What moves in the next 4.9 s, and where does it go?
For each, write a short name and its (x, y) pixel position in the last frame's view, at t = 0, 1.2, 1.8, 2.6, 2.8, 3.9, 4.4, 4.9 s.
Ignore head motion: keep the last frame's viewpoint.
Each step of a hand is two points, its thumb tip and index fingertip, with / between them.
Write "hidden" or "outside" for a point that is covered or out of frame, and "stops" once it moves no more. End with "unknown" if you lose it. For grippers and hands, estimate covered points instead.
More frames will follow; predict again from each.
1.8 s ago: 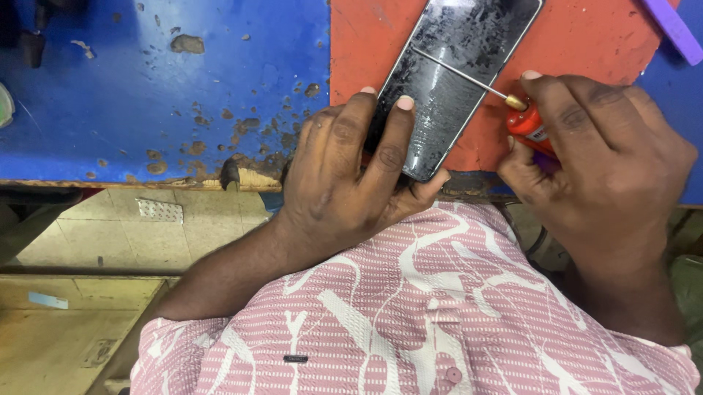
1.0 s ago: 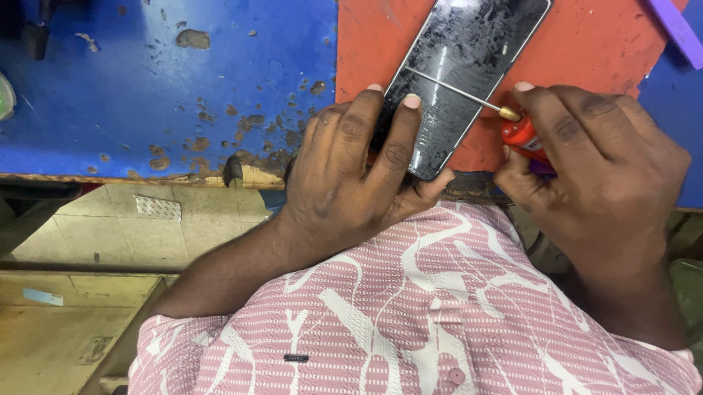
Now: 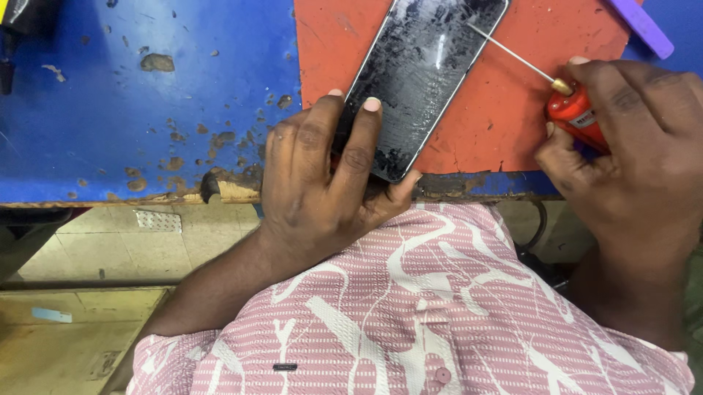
red rotary glue remover tool with metal rod: (574, 111) (571, 117) (567, 112) (571, 116) (569, 117) (564, 129) (565, 129) (602, 136)
left hand: (418, 178)/(369, 105) (418, 177)/(369, 105) (417, 179)/(368, 106) (419, 180)/(370, 108) (418, 181)/(369, 107) (417, 180)/(367, 107) (420, 174)/(367, 101) (388, 167)/(361, 94)
right hand: (587, 147)/(586, 94) (580, 148)/(583, 96) (572, 138)/(582, 87) (583, 147)/(587, 94) (579, 145)/(585, 96) (562, 144)/(575, 101) (558, 140)/(574, 101) (585, 157)/(606, 113)

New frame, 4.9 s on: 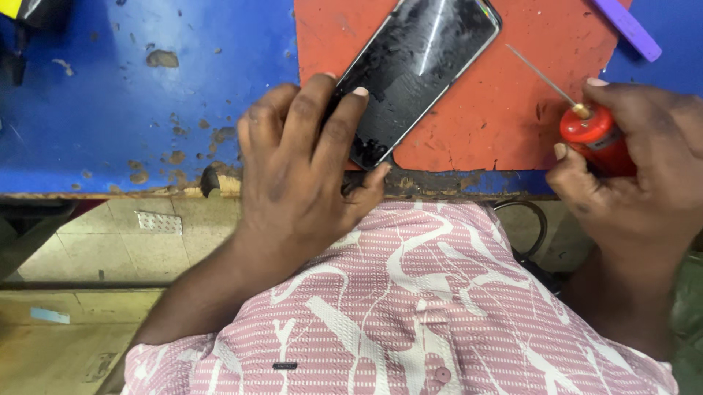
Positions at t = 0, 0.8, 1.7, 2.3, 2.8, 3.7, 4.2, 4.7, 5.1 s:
black smartphone with glue residue on its screen: (416, 72) (429, 49) (429, 49) (429, 49) (429, 49) (379, 84) (378, 82) stops
red rotary glue remover tool with metal rod: (593, 135) (581, 141) (587, 142) (506, 185) (467, 220) (496, 136) (484, 139) stops
left hand: (383, 166)/(356, 93) (415, 87)/(428, 63) (411, 88)/(418, 62) (295, 153)/(296, 161) (350, 234)/(335, 225) (379, 177)/(336, 118) (379, 174)/(330, 128) stops
right hand: (577, 156)/(596, 112) (569, 156)/(589, 113) (566, 157)/(595, 116) (487, 198)/(500, 146) (476, 224)/(452, 180) (494, 152)/(496, 99) (481, 147)/(477, 100) stops

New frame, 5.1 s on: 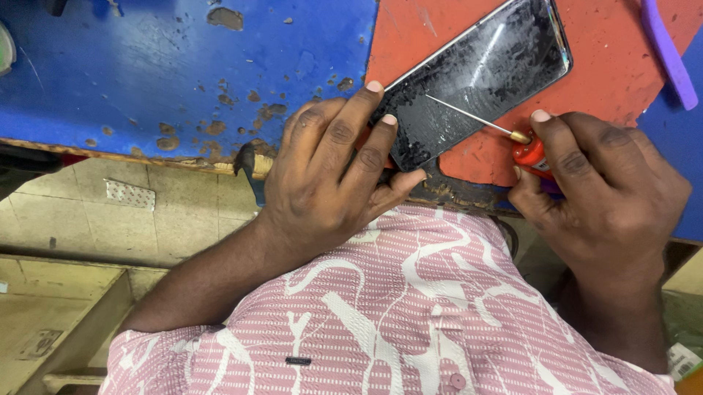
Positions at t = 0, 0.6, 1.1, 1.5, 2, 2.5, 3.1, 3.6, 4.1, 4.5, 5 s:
red rotary glue remover tool with metal rod: (533, 155) (533, 157) (533, 159) (532, 160) (533, 161) (532, 162) (530, 163) (527, 165) stops
right hand: (518, 163)/(540, 119) (523, 159)/(540, 120) (523, 160)/(538, 122) (524, 159)/(537, 123) (528, 159)/(537, 124) (529, 162)/(536, 125) (526, 157)/(533, 128) (524, 159)/(528, 129) stops

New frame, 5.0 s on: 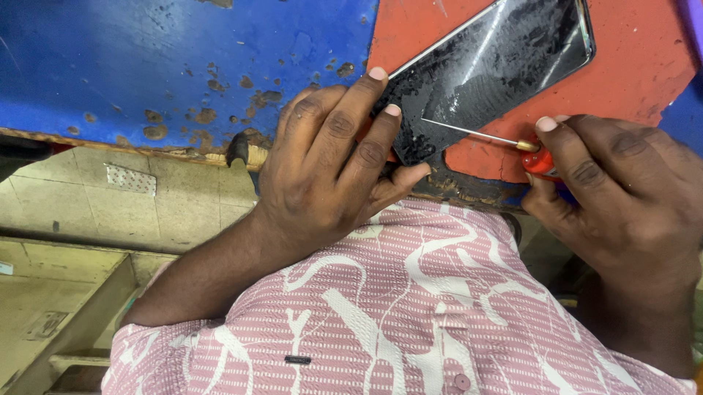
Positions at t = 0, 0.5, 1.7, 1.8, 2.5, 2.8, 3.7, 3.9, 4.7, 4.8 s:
right hand: (540, 154)/(546, 122) (546, 159)/(549, 122) (554, 159)/(554, 123) (553, 160)/(554, 124) (543, 167)/(558, 118) (537, 167)/(559, 117) stops

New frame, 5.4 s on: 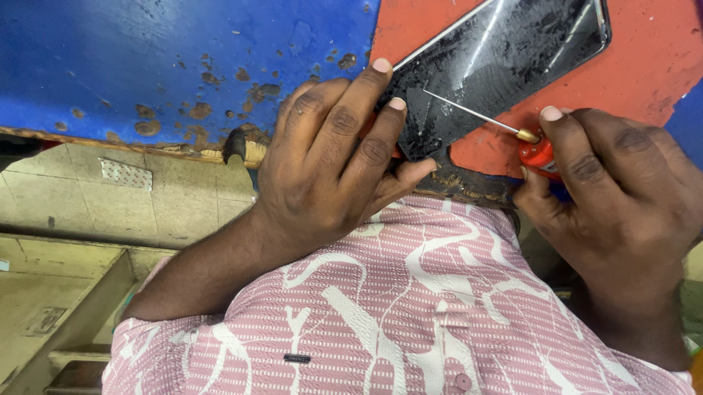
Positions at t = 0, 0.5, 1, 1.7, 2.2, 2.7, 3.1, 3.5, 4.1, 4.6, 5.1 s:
red rotary glue remover tool with metal rod: (539, 156) (540, 158) (538, 160) (538, 161) (536, 164) (536, 167) (537, 167) (537, 170) (536, 147) (531, 147) (530, 150)
right hand: (539, 161)/(551, 112) (544, 159)/(551, 113) (543, 160)/(548, 116) (542, 161)/(546, 119) (537, 164)/(546, 121) (535, 161)/(541, 125) (540, 160)/(544, 124) (542, 160)/(544, 125) (534, 162)/(551, 115) (528, 156)/(547, 114) (525, 161)/(545, 115)

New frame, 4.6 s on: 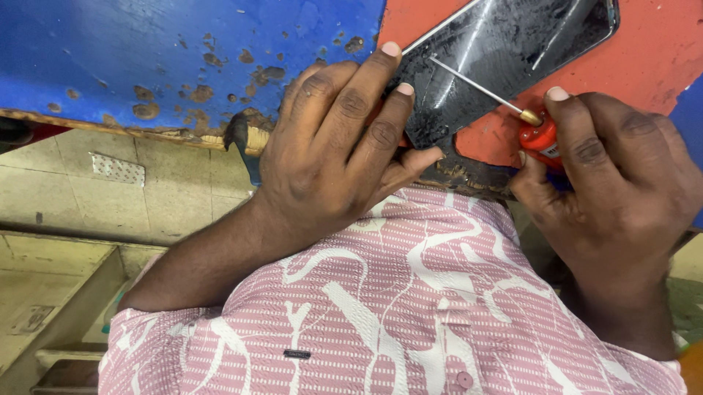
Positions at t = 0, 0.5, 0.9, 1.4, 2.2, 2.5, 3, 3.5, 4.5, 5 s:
red rotary glue remover tool with metal rod: (542, 139) (540, 142) (541, 142) (537, 146) (538, 147) (539, 149) (542, 150) (539, 153) (531, 144) (533, 144)
right hand: (536, 149)/(561, 104) (533, 154)/(558, 106) (534, 152)/(558, 106) (540, 153)/(552, 108) (540, 149)/(551, 104) (543, 148)/(551, 105) (542, 152)/(555, 104) (544, 151)/(551, 109) (528, 151)/(545, 109) (530, 155)/(548, 103)

